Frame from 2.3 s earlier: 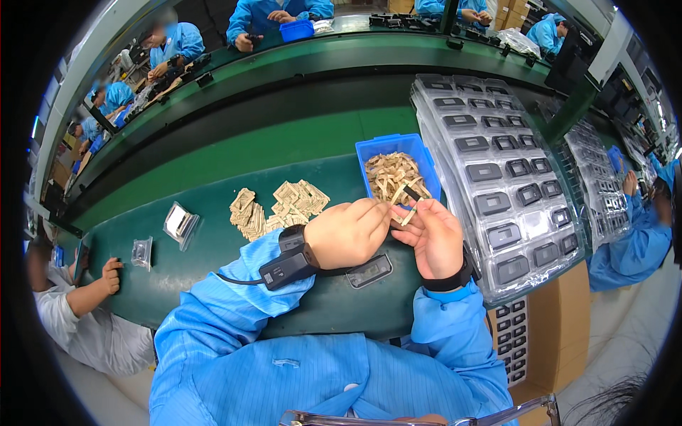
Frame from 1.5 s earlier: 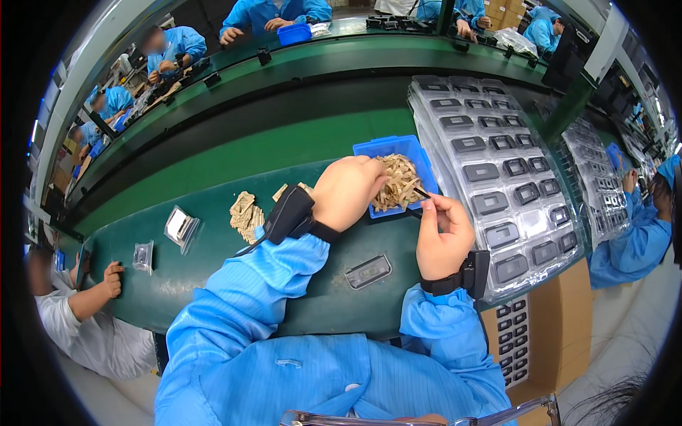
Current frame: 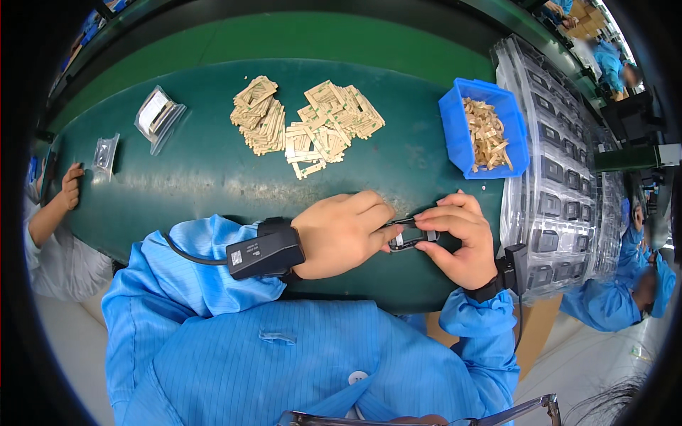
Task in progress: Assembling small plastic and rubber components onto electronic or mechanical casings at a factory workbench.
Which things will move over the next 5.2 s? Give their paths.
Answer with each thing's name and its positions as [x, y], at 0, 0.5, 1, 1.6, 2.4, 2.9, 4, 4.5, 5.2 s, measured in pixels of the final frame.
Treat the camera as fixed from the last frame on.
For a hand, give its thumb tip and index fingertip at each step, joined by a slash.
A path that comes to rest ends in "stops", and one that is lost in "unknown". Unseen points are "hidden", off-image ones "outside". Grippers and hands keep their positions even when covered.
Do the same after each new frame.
black plastic casing frame: [411, 234] [411, 229] [410, 226] [410, 227] [464, 166] [429, 158] [488, 145] [535, 150] [456, 151]
blue bin of paper scraps: [485, 130] [485, 130] [485, 130] [485, 130] [485, 130] [485, 130] [485, 130] [486, 129] [445, 88]
left hand: [377, 250]/[398, 232] [381, 253]/[403, 239] [408, 223]/[417, 206] [402, 215]/[419, 198] [469, 168]/[478, 143] [435, 147]/[445, 138] [437, 132]/[439, 123] [465, 166]/[469, 143] [401, 130]/[413, 120]
right hand: [422, 246]/[422, 227] [423, 245]/[422, 219] [437, 224]/[446, 200] [421, 232]/[432, 219] [475, 181]/[488, 149] [455, 163]/[447, 142] [467, 178]/[499, 159] [544, 174]/[547, 163] [471, 167]/[479, 159]

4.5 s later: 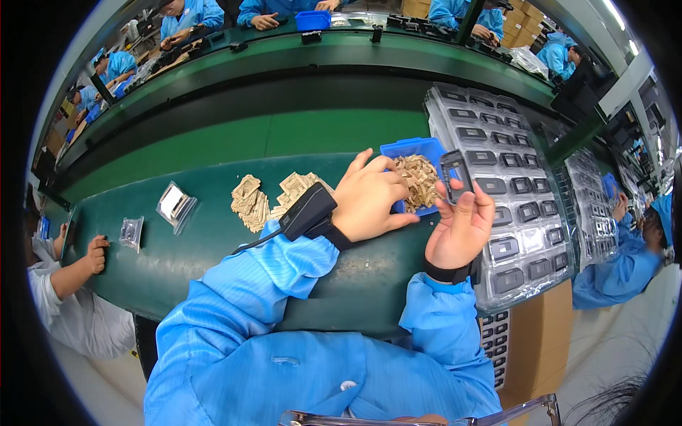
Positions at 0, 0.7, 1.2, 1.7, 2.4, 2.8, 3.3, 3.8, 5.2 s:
black plastic casing frame: [456, 177] [389, 201] [376, 214] stops
blue bin of paper scraps: [416, 177] [369, 159] stops
left hand: [407, 211]/[406, 192] [346, 197]/[351, 189] [361, 206]/[363, 196] [360, 205]/[360, 198] [360, 201]/[355, 195] stops
right hand: [467, 193]/[472, 183] [404, 209]/[408, 202] [386, 231]/[394, 221] [376, 246]/[388, 228] [371, 250]/[384, 226] [373, 250]/[388, 226] [371, 249]/[386, 223] [371, 250]/[384, 223] [375, 244]/[389, 220]

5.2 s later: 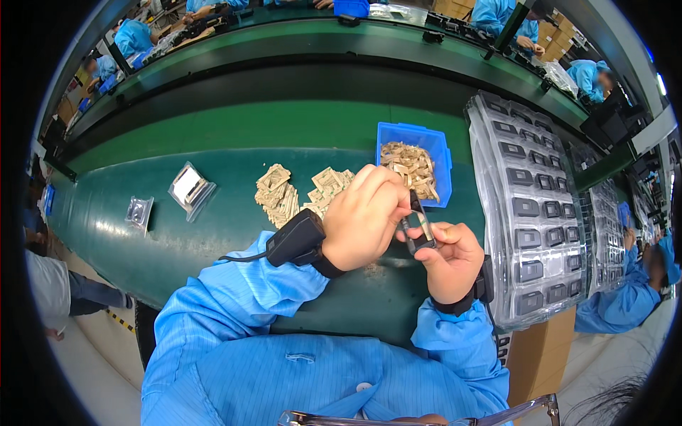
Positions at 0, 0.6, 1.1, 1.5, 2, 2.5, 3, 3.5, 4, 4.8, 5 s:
black plastic casing frame: [417, 224] [438, 212] [418, 228] [413, 236] [404, 240] [422, 227] [408, 227] [414, 214] [416, 200] [431, 201] [430, 213]
left hand: [402, 206]/[400, 202] [383, 181]/[393, 164] [416, 235]/[424, 218] [414, 233]/[421, 222] [408, 229]/[391, 224] [410, 217]/[416, 198] [406, 207]/[404, 200] [399, 213]/[405, 203] [405, 226]/[402, 219] [376, 175]/[379, 167] [392, 184]/[402, 166]
right hand: [414, 257]/[432, 234] [462, 216]/[452, 202] [435, 229]/[433, 221] [438, 230]/[431, 225] [428, 228]/[411, 218] [422, 226]/[424, 204] [433, 219]/[427, 208] [419, 229]/[420, 207] [413, 235]/[417, 207] [431, 230]/[444, 198] [440, 223]/[443, 201]

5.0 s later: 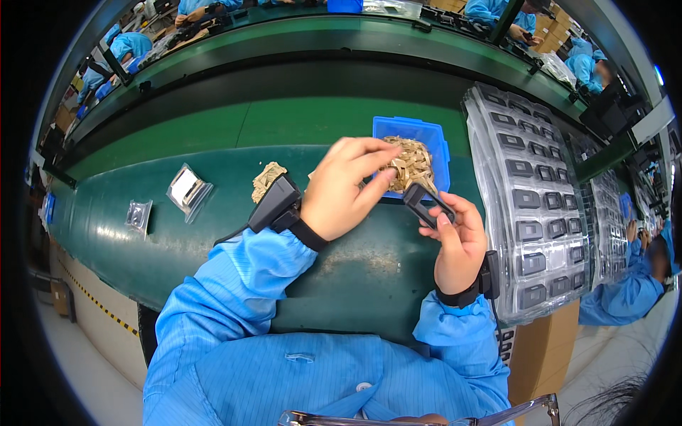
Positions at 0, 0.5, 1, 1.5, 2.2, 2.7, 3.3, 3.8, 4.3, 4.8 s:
black plastic casing frame: [428, 207] [411, 220] [418, 226] [403, 238] [573, 255] hidden hidden hidden hidden hidden
tan paper-backed adhesive gasket: hidden hidden hidden hidden hidden hidden hidden [403, 242] [416, 219] [428, 234]
left hand: [388, 178]/[398, 160] [409, 215]/[418, 203] [402, 216]/[408, 214] [407, 223]/[385, 225] [413, 276]/[400, 268] [415, 287]/[399, 279] [334, 198]/[331, 186] [392, 241]/[400, 229] [411, 203]/[412, 195] [418, 222]/[426, 210]
right hand: [438, 217]/[441, 195] [436, 215]/[428, 206] [448, 207]/[431, 206] [420, 218]/[408, 210] [566, 253]/[572, 255] [558, 292]/[563, 288] [521, 304]/[526, 299] [406, 241]/[399, 227] [423, 216]/[414, 203] [436, 219]/[425, 218]

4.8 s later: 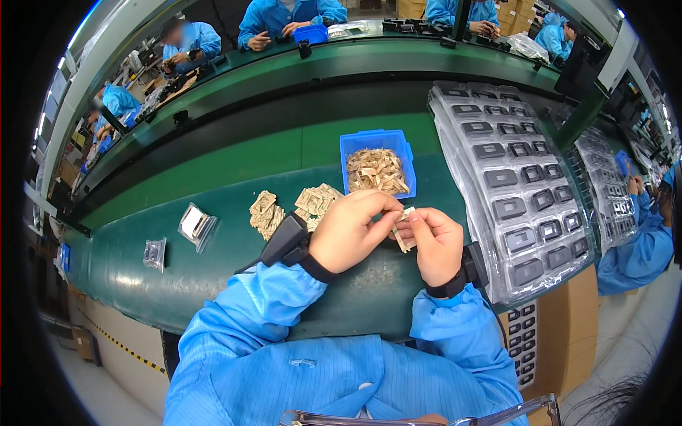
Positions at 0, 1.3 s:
right hand: [410, 215]/[400, 216] [410, 229]/[404, 223]

